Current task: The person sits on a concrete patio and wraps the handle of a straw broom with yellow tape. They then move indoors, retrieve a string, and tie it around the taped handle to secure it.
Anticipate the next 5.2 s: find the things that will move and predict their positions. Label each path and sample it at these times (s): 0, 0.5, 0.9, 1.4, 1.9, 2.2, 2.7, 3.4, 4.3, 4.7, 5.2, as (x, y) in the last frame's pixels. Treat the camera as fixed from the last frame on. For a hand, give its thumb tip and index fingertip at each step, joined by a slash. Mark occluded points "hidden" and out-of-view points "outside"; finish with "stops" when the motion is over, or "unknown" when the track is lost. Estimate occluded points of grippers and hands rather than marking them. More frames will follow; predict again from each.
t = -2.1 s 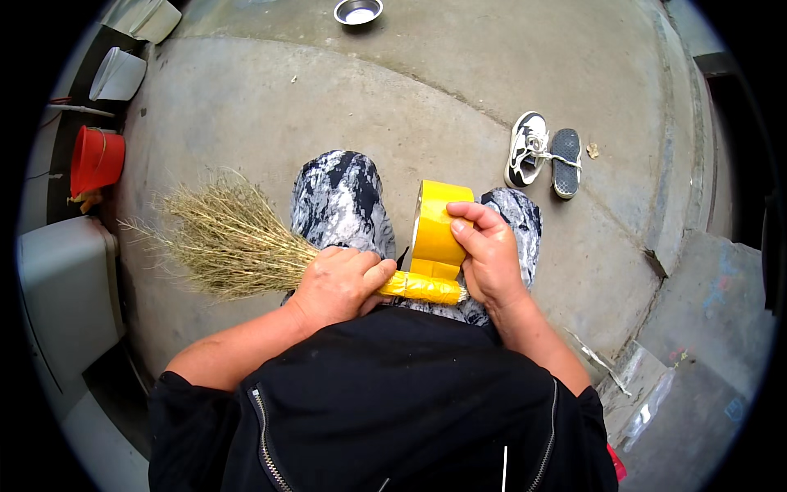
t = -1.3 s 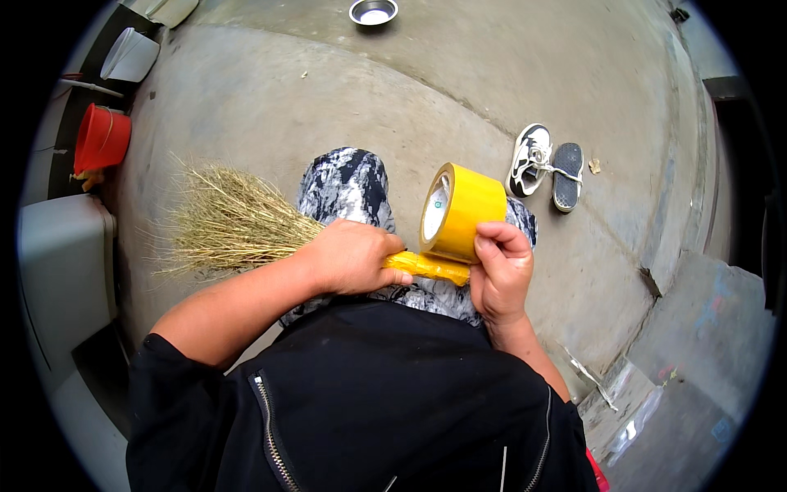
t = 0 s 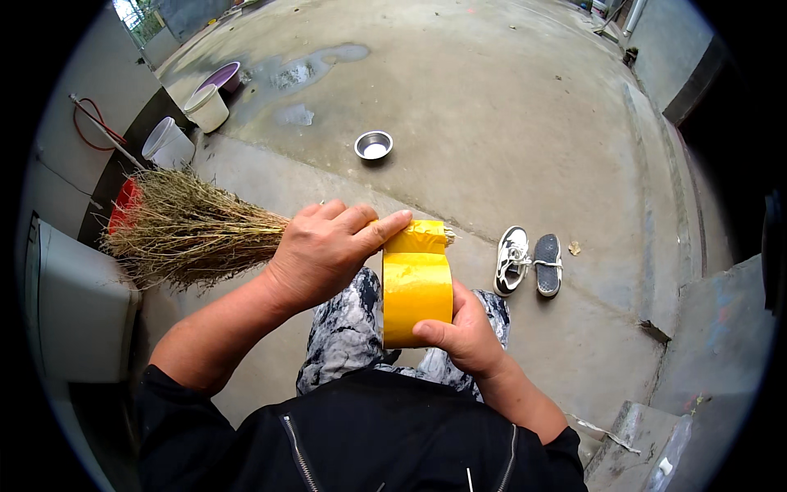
straw broom with yellow taped handle: (273, 236) (274, 264) (296, 281) (339, 302) (347, 311) (354, 323) (352, 337) (354, 326) (324, 275) (309, 297) (325, 347)
roll of yellow tape: (417, 299) (418, 311) (436, 299) (446, 294) (446, 287) (453, 312) (455, 305) (479, 302) (432, 335) (432, 341) (444, 333)
left hand: (367, 240)/(402, 214) (377, 278)/(406, 231) (373, 308)/(393, 257) (389, 373)/(388, 320) (408, 371)/(408, 333) (415, 380)/(420, 346) (433, 373)/(417, 353) (447, 341)/(442, 328) (397, 291)/(422, 269) (383, 307)/(410, 281) (383, 374)/(399, 349)
right hand: (419, 325)/(405, 278) (418, 336)/(414, 291) (425, 329)/(428, 292) (435, 335)/(442, 305) (446, 325)/(446, 294) (472, 343)/(449, 313) (456, 324)/(456, 297) (480, 342)/(491, 303) (454, 377)/(456, 331) (424, 328)/(421, 285) (419, 377)/(419, 353)

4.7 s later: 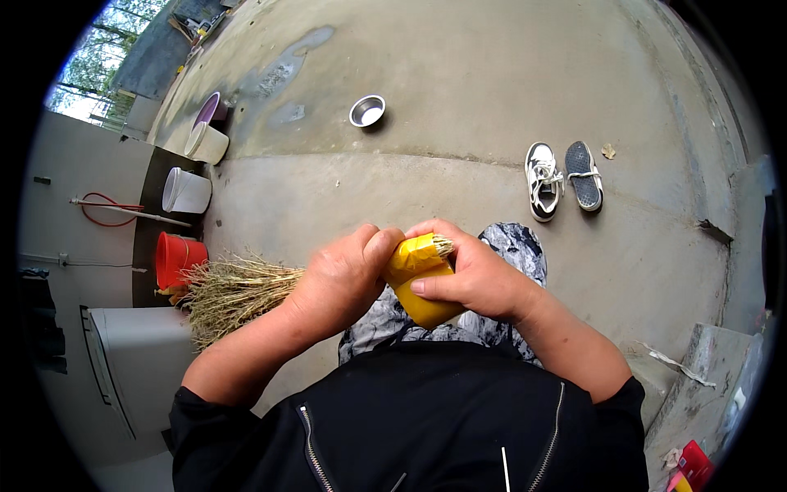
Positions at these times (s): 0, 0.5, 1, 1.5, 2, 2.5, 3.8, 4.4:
straw broom with yellow taped handle: (295, 285) (323, 329) (341, 345) (328, 325) (329, 311) (324, 308) (357, 314) (300, 313)
roll of yellow tape: (430, 299) (446, 286) (444, 301) (444, 264) (446, 252) (431, 271) (456, 295) (462, 350)
left hand: (378, 273)/(393, 239) (395, 343)/(404, 313) (416, 319)/(409, 279) (410, 317)/(405, 298) (420, 311)/(409, 274) (408, 284)/(397, 262) (365, 310)/(375, 286) outside/(351, 459)
right hand: (413, 287)/(406, 239) (425, 343)/(422, 315) (426, 304)/(415, 274) (415, 318)/(415, 283) (414, 291)/(420, 255) (420, 308)/(412, 229) (450, 341)/(463, 293) (472, 446)/(440, 443)

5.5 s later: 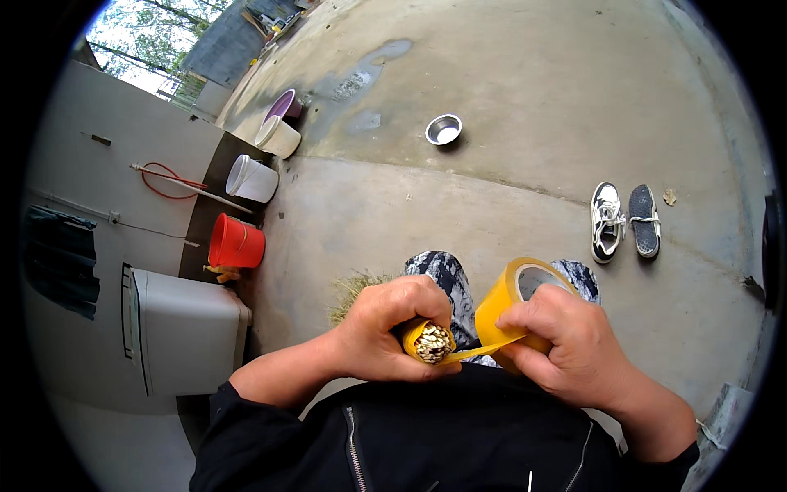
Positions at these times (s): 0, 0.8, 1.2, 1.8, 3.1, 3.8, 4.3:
straw broom with yellow taped handle: (375, 307) (423, 300) (407, 315) (410, 315) (423, 331) (430, 315) (392, 288)
roll of yellow tape: (523, 307) (513, 290) (507, 276) (513, 284) (522, 278) (521, 256) (547, 310)
left hand: (452, 368)/(442, 327) (459, 305)/(446, 256) (458, 276)/(460, 256) (507, 325)/(506, 296) (481, 357)/(488, 334) (503, 333)/(490, 318) (472, 270)/(464, 256)
right hand: (512, 350)/(511, 324) (502, 309)/(505, 283) (502, 287)/(500, 265) (524, 303)/(502, 280) (534, 278)/(545, 248) (540, 288)/(565, 233) (567, 353)/(569, 301)

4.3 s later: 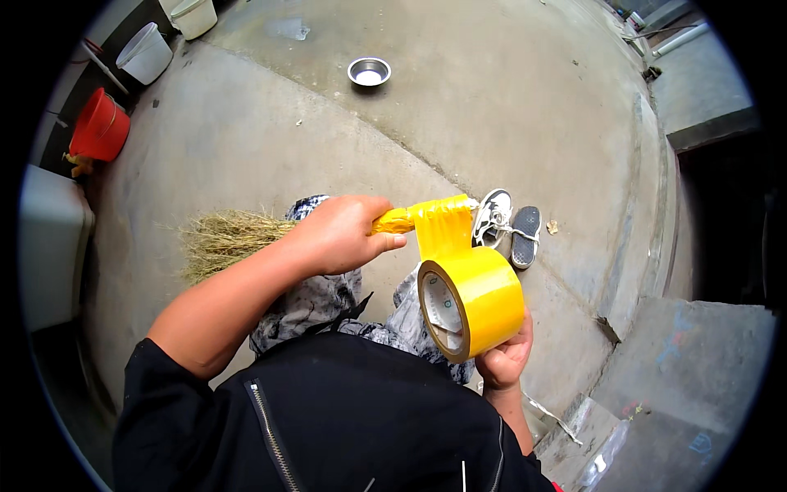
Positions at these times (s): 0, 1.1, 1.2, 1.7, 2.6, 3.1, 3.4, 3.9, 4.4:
straw broom with yellow taped handle: (293, 234) (267, 259) (264, 281) (294, 322) (393, 376) (428, 377) (447, 398) (451, 386) (471, 397)
roll of yellow tape: (471, 303) (420, 299) (425, 305) (428, 298) (489, 400) (487, 411) (503, 410) (505, 406) (486, 405)
left hand: (400, 240)/(387, 219) (371, 297)/(396, 266) (362, 314)/(384, 281) (362, 375)/(375, 343) outside outside outside outside outside
right hand: (484, 347)/(498, 302) (414, 321)/(396, 279) (406, 329)/(407, 305) (406, 351)/(420, 339) (483, 483)/(476, 486) (478, 491)/outside outside outside outside

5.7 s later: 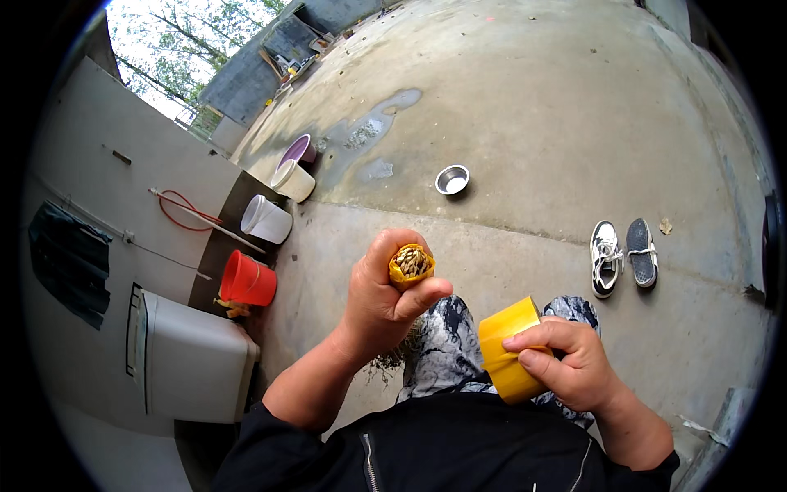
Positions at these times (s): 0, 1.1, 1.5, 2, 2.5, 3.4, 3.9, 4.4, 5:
straw broom with yellow taped handle: (403, 301) (396, 327) (395, 325) (404, 317) (405, 310) (409, 257) (447, 249) (458, 278) (373, 393)
roll of yellow tape: (516, 349) (516, 345) (516, 343) (519, 344) (517, 346) (475, 359) (459, 361) (460, 360) (510, 334)
left hand: (448, 282)/(422, 249) (460, 292)/(446, 298) (466, 290)/(454, 293) (478, 306)/(459, 296) (474, 313)/(449, 306) (278, 250)/(371, 191) (380, 238)/(369, 191) (409, 231)/(399, 205) (461, 382)/(460, 371)
right hand: (522, 357)/(511, 343) (525, 345)/(513, 337) (524, 339)/(513, 333) (525, 335)/(515, 329) (523, 336)/(514, 331) (469, 351)/(472, 299) (451, 354)/(454, 301) (454, 352)/(457, 297) (520, 351)/(525, 288)

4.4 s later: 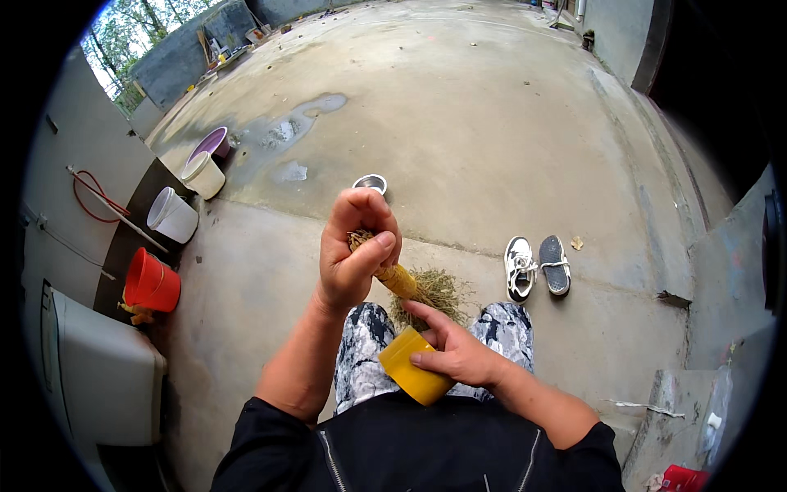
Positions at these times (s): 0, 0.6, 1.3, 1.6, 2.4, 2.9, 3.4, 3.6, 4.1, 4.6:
straw broom with yellow taped handle: (406, 285) (320, 408) (278, 393) stops
roll of yellow tape: (417, 365) (472, 335) (524, 321) (509, 326) (513, 329) stops
left hand: (386, 236)/(378, 208) (430, 385)/(422, 376) (496, 345)/(494, 320) (498, 347)/(498, 333) (501, 352)/(504, 343) (506, 347)/(502, 340) (506, 348)/(501, 342) (506, 349)/(502, 344) (503, 358)/(510, 337) (499, 354)/(501, 343)
right hand: (412, 358)/(405, 304) (484, 349)/(480, 294) (529, 331)/(538, 302) (515, 341)/(523, 318) (520, 351)/(528, 345) (524, 352)/(530, 349) stops

